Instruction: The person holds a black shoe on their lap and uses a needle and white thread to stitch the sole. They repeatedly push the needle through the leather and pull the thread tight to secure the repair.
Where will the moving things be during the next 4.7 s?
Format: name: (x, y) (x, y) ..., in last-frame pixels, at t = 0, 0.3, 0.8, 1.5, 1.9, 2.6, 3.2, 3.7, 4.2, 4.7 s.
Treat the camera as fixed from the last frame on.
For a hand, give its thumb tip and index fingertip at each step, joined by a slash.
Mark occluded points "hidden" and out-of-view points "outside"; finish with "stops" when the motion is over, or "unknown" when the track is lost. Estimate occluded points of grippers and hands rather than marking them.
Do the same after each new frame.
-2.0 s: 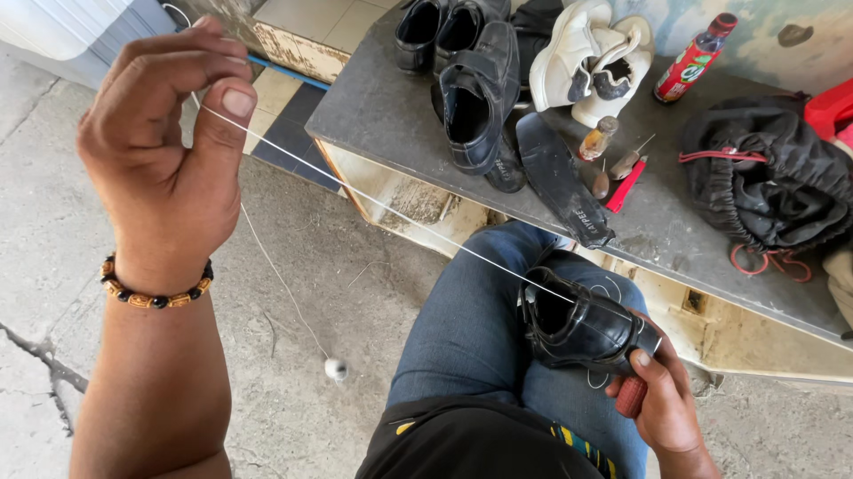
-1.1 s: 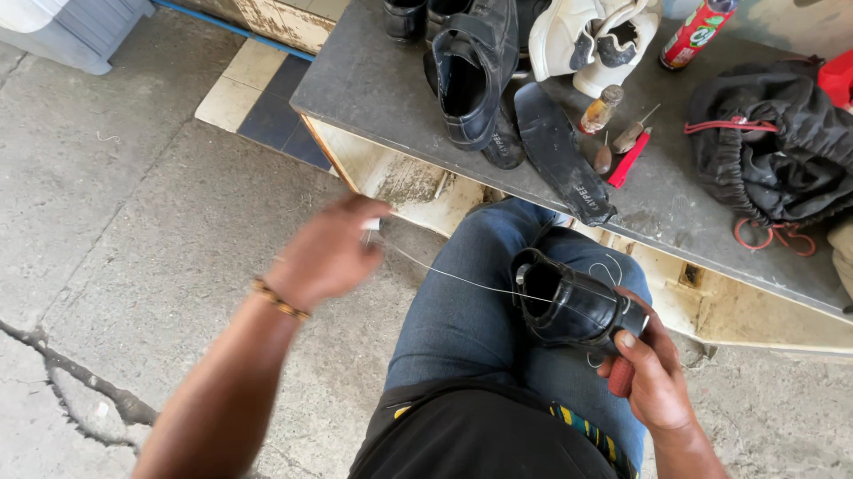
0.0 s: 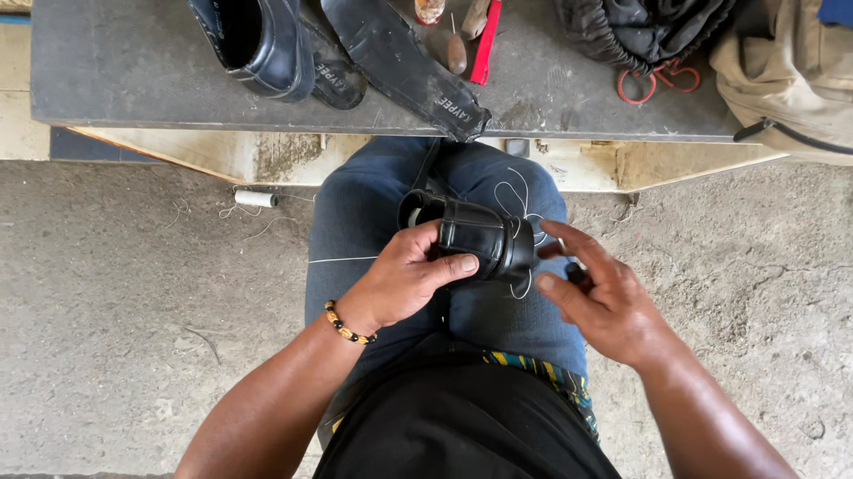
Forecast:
black leather shoe: (473, 237) (466, 236) (463, 238) (467, 240) (465, 244) (459, 240) (454, 239) (452, 240) (455, 243) (461, 246)
red-handled stitching awl: (576, 271) (559, 256) (537, 269) (528, 262) (520, 268) (509, 265) (495, 260) (505, 262) (514, 265) (522, 264)
left hand: (478, 260)/(479, 245) (478, 268)/(477, 246) (472, 268)/(473, 247) (477, 271)/(476, 261) (481, 278)/(480, 263) (472, 268)/(472, 251) (468, 266)/(468, 247) (467, 264)/(465, 252) (476, 278)/(466, 253) (473, 271)/(451, 242)
right hand: (543, 279)/(544, 229) (555, 258)/(538, 236) (534, 274)/(515, 247) (538, 272)/(510, 247) (537, 274)/(513, 261) (517, 269)/(499, 258) (509, 265)/(501, 258) (499, 258)/(508, 261) (510, 276)/(503, 259) (520, 274)/(502, 264)

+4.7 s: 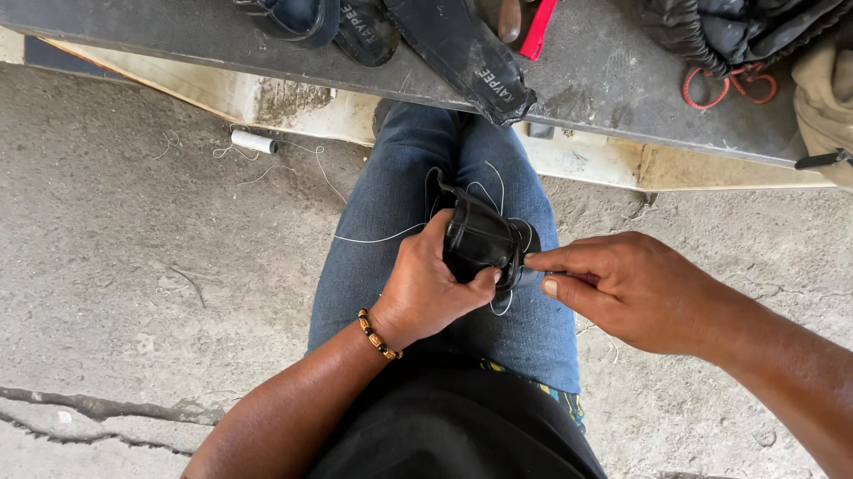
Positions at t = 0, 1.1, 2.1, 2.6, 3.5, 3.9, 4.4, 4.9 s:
black leather shoe: (484, 242) (460, 240) (452, 242) (463, 243) (490, 228) (491, 235) stops
red-handled stitching awl: (549, 274) (541, 271) (527, 280) (506, 283) (554, 244) (550, 251) (555, 255) (553, 262)
white thread: (373, 239) (373, 239) (373, 239) (373, 239) (440, 236) (359, 228) (354, 226) (366, 227)
left hand: (493, 271)/(473, 235) (465, 278)/(464, 257) (454, 280)/(457, 258) (475, 278)/(476, 257) (420, 229)/(431, 240) (479, 244)/(487, 240) (489, 255)/(492, 252) (499, 241)/(500, 236)
right hand: (546, 285)/(525, 268) (521, 278)/(509, 267) (512, 286)/(503, 272) (501, 277)/(518, 283) (545, 257)/(556, 241) (540, 265)/(555, 246) (530, 265)/(565, 245) (544, 270)/(541, 266)

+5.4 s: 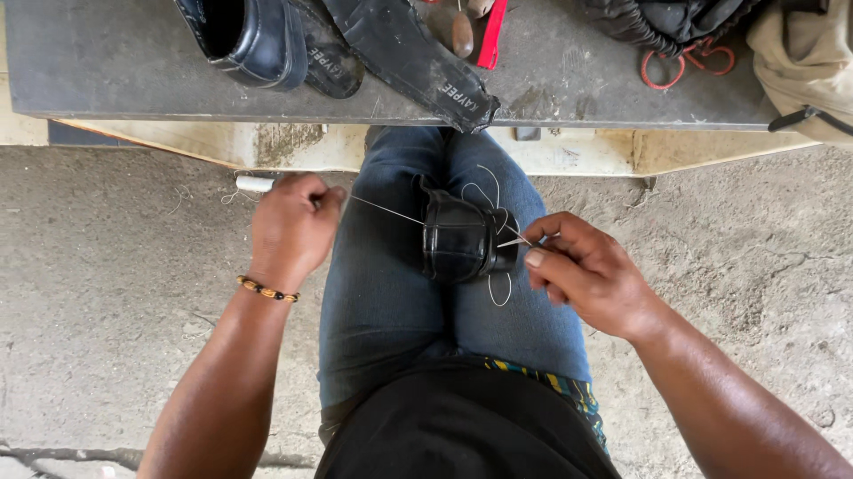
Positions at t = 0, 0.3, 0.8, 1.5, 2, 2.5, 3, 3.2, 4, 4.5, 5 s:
red-handled stitching awl: (540, 245) (535, 237) (532, 243) outside outside outside (548, 262) (528, 248) (559, 256) (568, 244) hidden
white thread: (386, 210) (383, 221) (384, 216) (833, 353) (604, 300) (739, 400) (519, 297) (516, 303) (514, 294) (518, 281) (510, 293)
left hand: (342, 197)/(331, 208) (334, 196)/(326, 202) (342, 202)/(336, 206) (527, 266)/(539, 243) (694, 393)/(784, 425) (443, 260)/(455, 237) (405, 226)/(412, 208) (410, 238)/(414, 216) (360, 259)/(361, 272) (422, 242)/(430, 230) (407, 239)/(374, 258)
right hand: (534, 257)/(528, 243) (532, 242)/(526, 231) (539, 246)/(533, 237) outside/(815, 404) (527, 259)/(529, 234) (841, 326)/(802, 332) (518, 272)/(524, 216) (505, 256)/(519, 248) (536, 264)/(521, 215) (547, 244)/(541, 221) (477, 260)/(533, 260)

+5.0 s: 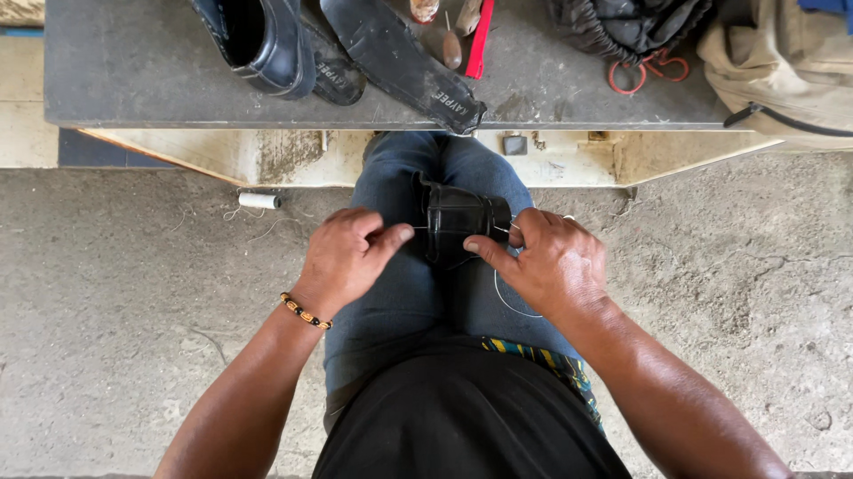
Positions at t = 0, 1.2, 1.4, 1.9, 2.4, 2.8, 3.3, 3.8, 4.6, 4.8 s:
black leather shoe: (461, 224) (468, 227) (473, 228) (483, 226) (486, 226) (482, 217) (501, 202) (462, 220) stops
red-handled stitching awl: hidden (552, 233) (554, 236) (564, 236) (571, 208) (567, 207) (589, 213) (542, 219) (542, 239) (544, 242)
white thread: (501, 273) (361, 205) stops
left hand: (406, 228)/(375, 247) (463, 275)/(460, 243) (472, 275)/(469, 251) (481, 268)/(486, 244) (490, 249)/(482, 206) (478, 232)/(471, 200) (487, 241)/(498, 219) (469, 245)/(473, 219) (465, 241)/(474, 231) (465, 239)/(479, 226)
right hand: (470, 243)/(521, 243) (501, 267)/(508, 173) (506, 270)/(512, 178) (514, 264)/(524, 174) (526, 206)/(533, 160) (516, 207)/(523, 160) (533, 231)/(557, 127) (505, 256)/(517, 166) (543, 254)/(517, 223) (547, 257)/(519, 226)

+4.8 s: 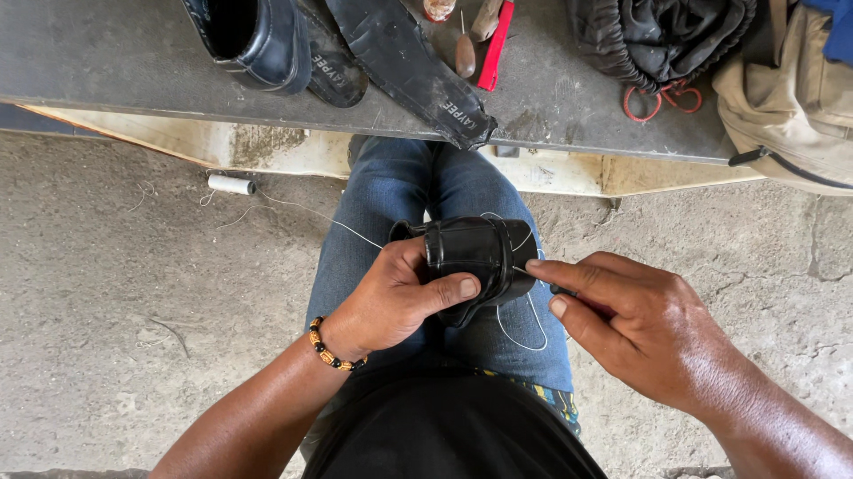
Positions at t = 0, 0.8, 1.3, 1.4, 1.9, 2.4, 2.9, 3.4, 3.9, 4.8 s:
black leather shoe: (477, 262) (481, 265) (486, 259) (484, 256) (481, 251) (489, 258) (506, 271) (495, 259) (492, 257) (484, 268)
red-handled stitching awl: (557, 287) (550, 300) (553, 294) (546, 285) (541, 280) (578, 285) (584, 313) (548, 296) (551, 281) (556, 257)
white thread: (355, 232) (355, 232) (355, 232) (355, 232) (355, 232) (355, 232) (355, 232) (355, 232) (355, 232) (420, 255)
left hand: (476, 282)/(489, 263) (488, 294)/(497, 284) (500, 285)/(505, 283) (500, 280)/(516, 252) (494, 276)/(509, 258) (497, 283)/(504, 274) (505, 310)/(529, 288) (506, 291)/(518, 273) (509, 287)/(508, 281) (375, 270)/(384, 257)
right hand: (559, 304)/(531, 267) (570, 306)/(534, 283) (567, 303)/(539, 280) (563, 297)/(537, 277) (555, 289)/(530, 267) (572, 299)/(554, 274) (585, 325)/(563, 296) (563, 313)/(545, 285) (544, 304)/(564, 299) (555, 271)/(561, 249)

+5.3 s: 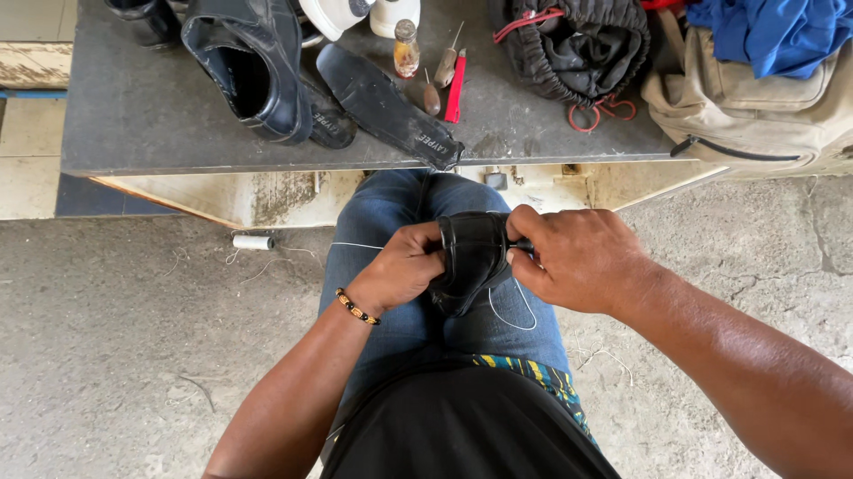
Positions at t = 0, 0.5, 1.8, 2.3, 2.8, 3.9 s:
red-handled stitching awl: (522, 246) (524, 248) (520, 229) (531, 245) (617, 288) hidden
white thread: (355, 245) (357, 245) (390, 234) (391, 240) (543, 240) (656, 189)
left hand: (462, 256)/(478, 242) (449, 262)/(464, 259) (358, 229)/(362, 216) (358, 229)/(362, 217) (391, 230)/(386, 196) (518, 236)/(533, 232)
right hand: (513, 253)/(533, 243) (515, 260)/(535, 238) (526, 236)/(520, 224) (535, 249)/(527, 236) (614, 269)/(584, 254) outside

